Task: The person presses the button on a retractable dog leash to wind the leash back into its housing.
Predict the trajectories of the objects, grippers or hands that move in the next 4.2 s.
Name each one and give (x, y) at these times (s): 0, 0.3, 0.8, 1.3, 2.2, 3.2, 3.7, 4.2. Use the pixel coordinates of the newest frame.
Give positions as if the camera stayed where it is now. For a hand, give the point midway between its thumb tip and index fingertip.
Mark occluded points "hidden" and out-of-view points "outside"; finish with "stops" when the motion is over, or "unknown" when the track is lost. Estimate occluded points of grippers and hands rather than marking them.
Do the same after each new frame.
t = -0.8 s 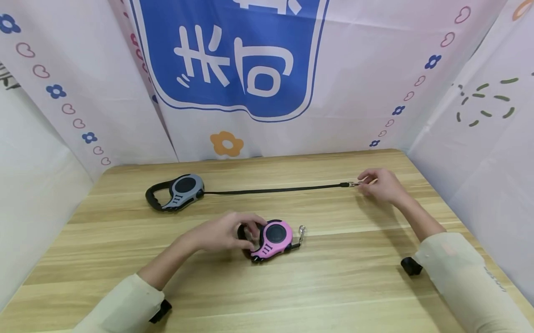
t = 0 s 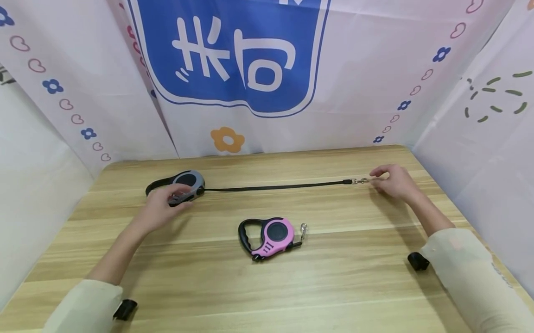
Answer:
left hand: (185, 196) (173, 194) (164, 196) (166, 204) (170, 206) (171, 201) (167, 198) (166, 190)

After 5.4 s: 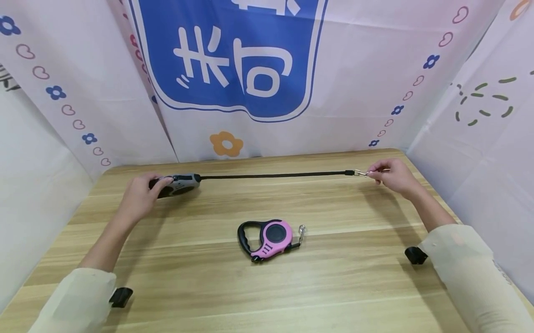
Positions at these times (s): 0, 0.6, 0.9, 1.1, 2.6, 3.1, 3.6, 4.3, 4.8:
gray retractable dog leash: (174, 185) (175, 190) (179, 192) (179, 193) (177, 197) (175, 197) (180, 197) stops

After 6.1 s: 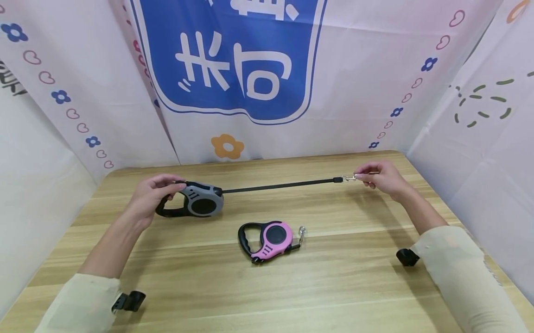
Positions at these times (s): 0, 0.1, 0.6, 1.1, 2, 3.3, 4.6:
gray retractable dog leash: (194, 200) (194, 200) (196, 201) (197, 201) (207, 199) (215, 197) (221, 195)
left hand: (177, 182) (179, 182) (179, 180) (180, 180) (189, 179) (198, 179) (205, 177)
right hand: (349, 174) (348, 174) (346, 176) (345, 176) (339, 176) (335, 179) (329, 180)

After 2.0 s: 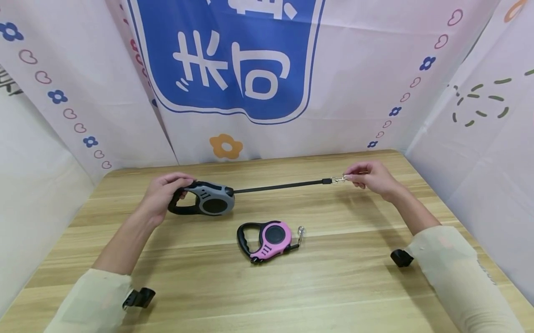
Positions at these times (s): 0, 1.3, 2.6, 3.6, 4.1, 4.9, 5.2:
gray retractable dog leash: (205, 199) (213, 197) (220, 195) (224, 196) (225, 197) (228, 196) (231, 196)
left hand: (187, 179) (196, 179) (204, 177) (208, 178) (208, 180) (212, 179) (214, 178)
right hand: (338, 176) (334, 178) (328, 180) (324, 182) (324, 182) (320, 182) (319, 182)

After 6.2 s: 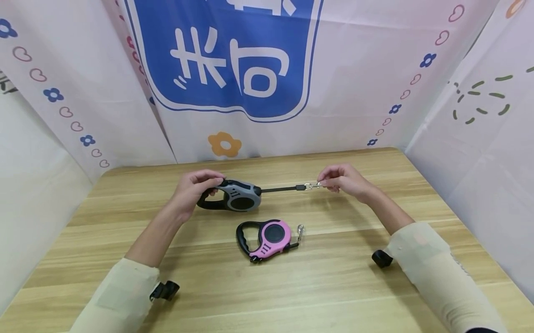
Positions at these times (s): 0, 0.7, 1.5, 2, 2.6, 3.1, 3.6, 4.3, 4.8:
gray retractable dog leash: (233, 195) (234, 195) (236, 195) (238, 195) (240, 194) (242, 194) stops
left hand: (216, 179) (219, 178) (221, 178) (222, 178) (224, 178) (226, 178) stops
right hand: (313, 183) (312, 183) (308, 185) (305, 185) (300, 187) (297, 188) (295, 187) stops

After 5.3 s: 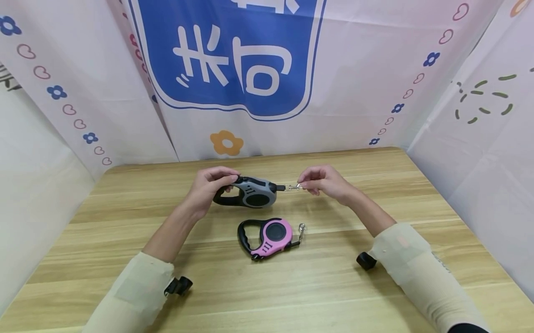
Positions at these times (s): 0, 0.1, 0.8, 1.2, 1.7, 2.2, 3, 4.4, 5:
gray retractable dog leash: (248, 191) (248, 192) (250, 190) (252, 190) (253, 190) (259, 185) (263, 180) (263, 190) (263, 196)
left hand: (231, 175) (230, 175) (231, 174) (232, 173) (232, 173) (239, 170) (245, 167) (247, 196) (247, 206)
right hand: (293, 184) (294, 183) (294, 181) (290, 191) (291, 191) (306, 186) (315, 185) stops

